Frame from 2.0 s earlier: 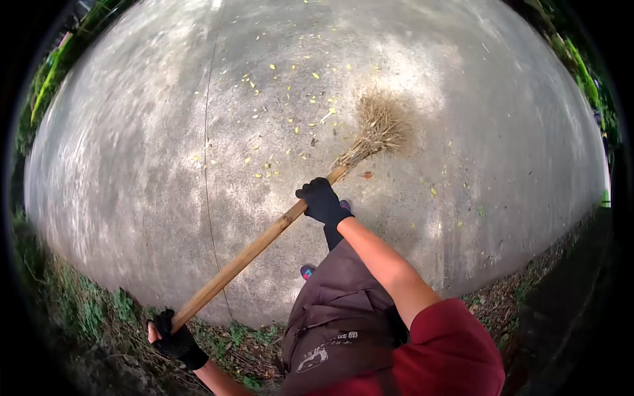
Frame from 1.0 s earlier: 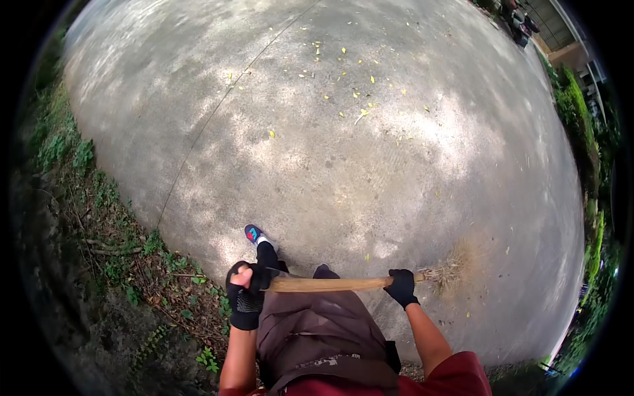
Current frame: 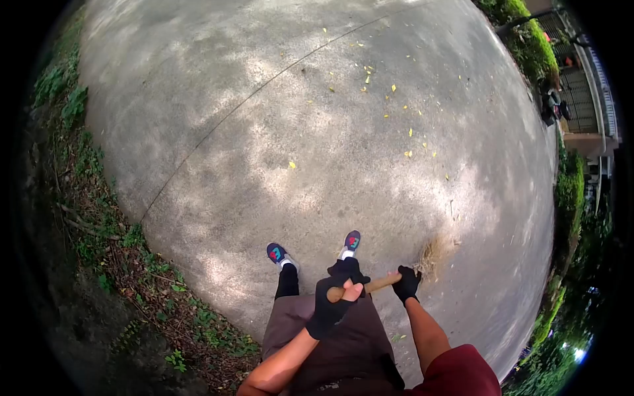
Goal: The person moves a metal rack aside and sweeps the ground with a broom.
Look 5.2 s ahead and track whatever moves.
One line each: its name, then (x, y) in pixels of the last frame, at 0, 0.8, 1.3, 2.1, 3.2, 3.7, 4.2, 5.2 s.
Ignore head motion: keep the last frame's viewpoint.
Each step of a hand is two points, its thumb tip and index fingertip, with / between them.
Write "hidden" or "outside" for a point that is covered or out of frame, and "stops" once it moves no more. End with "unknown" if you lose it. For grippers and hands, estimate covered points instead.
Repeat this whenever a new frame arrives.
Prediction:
straw broom with wooden handle: (384, 281) (348, 181) (459, 229) (415, 101) (476, 83) (492, 71) (448, 32) (466, 32)
left hand: (341, 285)/(331, 297) (222, 362)/(217, 351) (444, 174)/(441, 195) (367, 75)/(367, 87) (470, 44)/(469, 50) (479, 10)/(481, 17) (460, 3)/(461, 6) (490, 10)/(488, 12)
right hand: (386, 274)/(393, 274) (318, 210)/(320, 208) (444, 250)/(447, 243) (410, 120)/(413, 119) (461, 98)/(466, 100) (477, 92)/(474, 86) (440, 36)/(440, 35) (471, 36)/(472, 35)

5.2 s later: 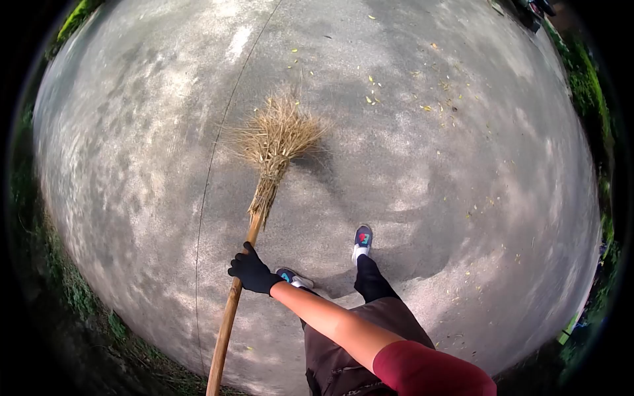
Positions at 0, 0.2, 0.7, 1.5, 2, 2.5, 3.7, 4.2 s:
straw broom with wooden handle: (252, 236) (370, 239) (462, 229) (427, 86) (441, 33) (480, 49) (489, 17) (508, 17)
left hand: outside (239, 329)/(249, 341) (324, 258)/(322, 277) (368, 69)/(370, 82) outside/(365, 11) (463, 4)/(470, 14) outside outside
right hand: (254, 270)/(250, 272) (368, 230)/(375, 228) (455, 234)/(458, 223) (424, 109)/(432, 109) (436, 58)/(433, 52) (469, 63)/(473, 62) (482, 28)/(486, 29) (505, 33)/(503, 29)

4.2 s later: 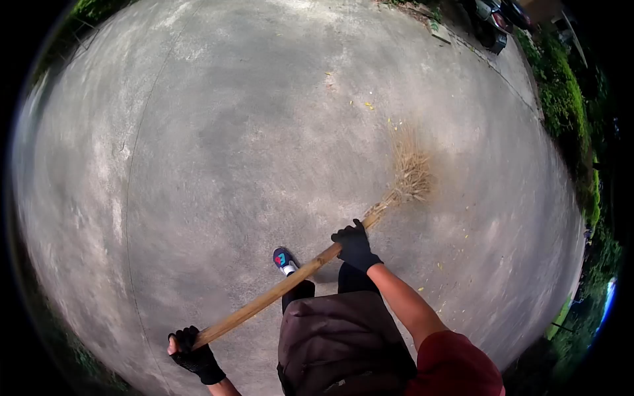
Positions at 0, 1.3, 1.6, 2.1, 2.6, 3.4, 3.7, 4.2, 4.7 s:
straw broom with wooden handle: (327, 254) (444, 148) (400, 69) (500, 118) (403, 28) outside outside (499, 36) (487, 22)
left hand: (174, 341)/(184, 350) (379, 238)/(390, 256) (404, 157)/(406, 161) (493, 69)/(493, 74) (480, 54)/(487, 65) outside outside (489, 6)/(489, 9) outside
right hand: (339, 252)/(336, 243) (421, 159)/(420, 152) (382, 97)/(381, 92) (495, 150)/(496, 146) (390, 48)/(383, 43) (402, 8)/(406, 7) (395, 5)/(395, 3) (493, 53)/(496, 53) (481, 29)/(481, 28)

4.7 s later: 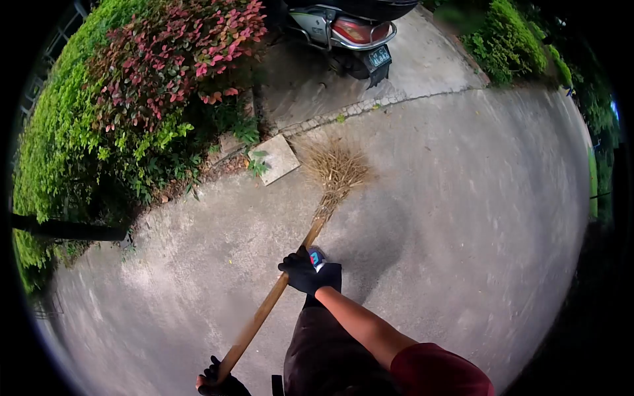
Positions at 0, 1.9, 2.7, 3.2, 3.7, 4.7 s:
straw broom with wooden handle: (282, 281) (471, 77) (480, 62) (493, 48) (491, 47) (544, 100)
left hand: (202, 379)/(213, 379) (452, 48)/(454, 54) (471, 32)/(474, 36) (486, 12)/(488, 17) (477, 17)/(479, 20) (535, 57)/(534, 58)
right hand: (289, 274)/(288, 271) (466, 96)/(466, 95) (474, 73)/(476, 74) (487, 61)/(486, 58) (487, 58)/(489, 59) (542, 117)/(539, 117)

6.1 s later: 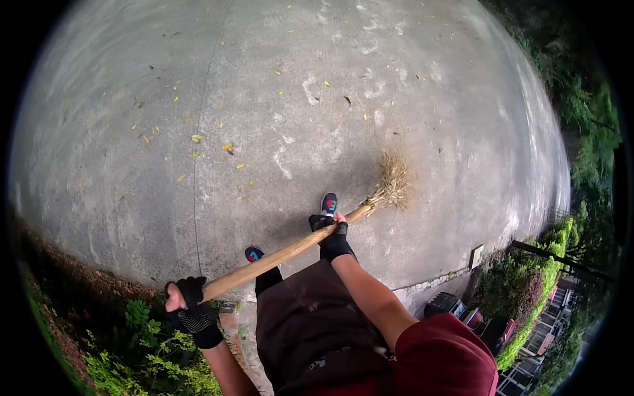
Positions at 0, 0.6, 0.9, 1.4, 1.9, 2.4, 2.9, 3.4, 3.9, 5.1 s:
straw broom with wooden handle: (312, 240) (295, 45) (382, 77) (442, 104) (459, 84) (471, 70) outside (470, 29) outside (478, 2)
left hand: (174, 296)/(181, 305) (118, 352)/(197, 322) (234, 44)/(238, 73) (447, 54)/(446, 59) unknown
right hand: (339, 214)/(332, 224) (258, 62)/(249, 74) (362, 84)/(357, 91) (433, 134)/(431, 136) unknown

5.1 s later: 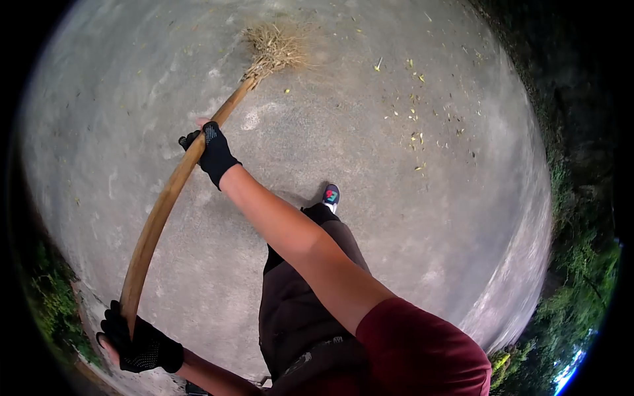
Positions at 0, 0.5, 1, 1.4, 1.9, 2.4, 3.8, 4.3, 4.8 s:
straw broom with wooden handle: (196, 148) (415, 193) (380, 82) (380, 50) (479, 125) (454, 17) (492, 45) (495, 50) (495, 23)
left hand: (98, 336)/(116, 333) (390, 149)/(381, 167) (288, 73)/(299, 84) (129, 117)/(169, 121) (493, 82)/(490, 83) (552, 38)/(542, 37) (512, 30)/(515, 38) (502, 26)/(503, 30) (527, 19)/(529, 25)
right hand: (200, 117)/(200, 126) (416, 197)/(410, 201) (360, 81)/(359, 89) (385, 29)/(386, 41) (466, 148)/(463, 146) (458, 9)/(455, 16) (485, 41)/(488, 46) (487, 64)/(484, 68) (492, 19)/(493, 23)

